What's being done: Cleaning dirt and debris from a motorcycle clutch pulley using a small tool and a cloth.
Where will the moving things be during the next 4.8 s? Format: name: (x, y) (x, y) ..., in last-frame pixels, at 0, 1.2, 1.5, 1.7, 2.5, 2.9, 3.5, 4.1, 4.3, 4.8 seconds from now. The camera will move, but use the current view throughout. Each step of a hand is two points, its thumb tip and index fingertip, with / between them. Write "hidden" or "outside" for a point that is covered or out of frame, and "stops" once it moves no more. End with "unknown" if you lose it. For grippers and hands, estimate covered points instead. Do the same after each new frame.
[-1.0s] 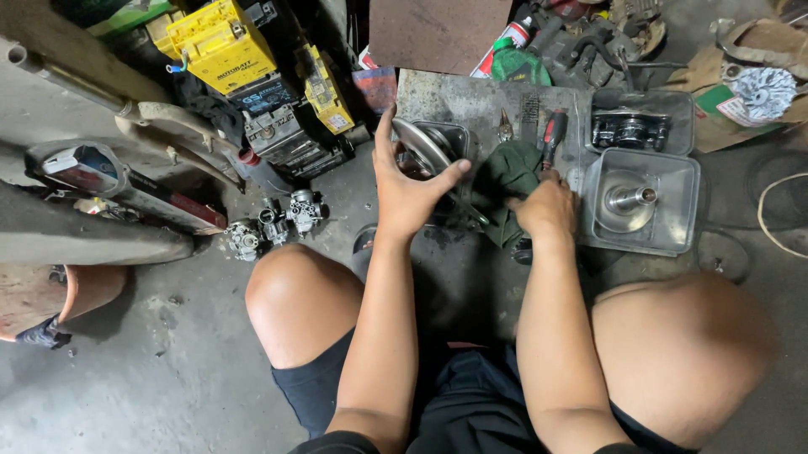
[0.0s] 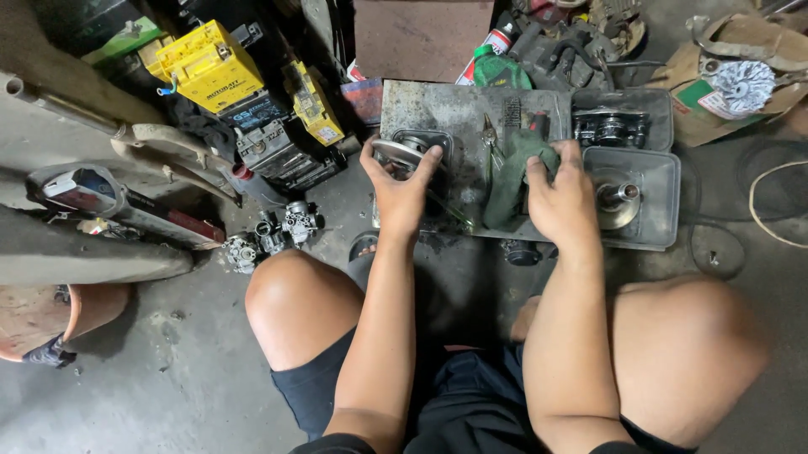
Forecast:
round steel clutch pulley half: (399, 158) (505, 173) (504, 186) (500, 178) (472, 109) (469, 115) (472, 123) (461, 115) (467, 133) (469, 159)
dark green cloth: (515, 180) (557, 161) (552, 148) (561, 125) (536, 106) (522, 121) (517, 130) (500, 139) (494, 133) (498, 118)
left hand: (435, 145)/(372, 137) (487, 198)/(486, 122) (503, 228)/(507, 127) (483, 215)/(498, 96) (499, 160)/(446, 64) (503, 158)/(450, 71) (506, 170)/(454, 72) (462, 166)/(450, 72) (475, 191)/(474, 85) (480, 206)/(477, 109)
right hand: (532, 160)/(545, 152) (561, 153)/(551, 132) (549, 134)/(543, 113) (571, 115)/(587, 73) (528, 148)/(498, 115) (521, 152)/(509, 131) (511, 162)/(511, 115) (494, 176)/(487, 144) (490, 166)/(479, 132) (504, 137)/(495, 102)

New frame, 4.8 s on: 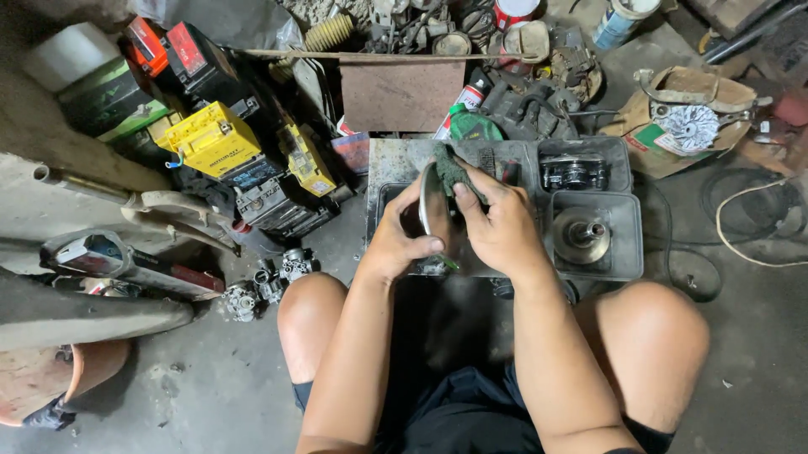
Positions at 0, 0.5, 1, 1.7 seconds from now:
round steel clutch pulley half: (433, 209) (406, 179) (399, 179) (429, 202)
dark green cloth: (454, 174) (444, 183) (435, 191) (468, 175)
left hand: (444, 250)/(438, 166) (399, 191)/(401, 153) (399, 190)/(385, 144) (390, 201)/(432, 172)
right hand: (460, 190)/(451, 161) (458, 212)/(440, 189) (445, 222)/(431, 201) (471, 209)/(459, 182)

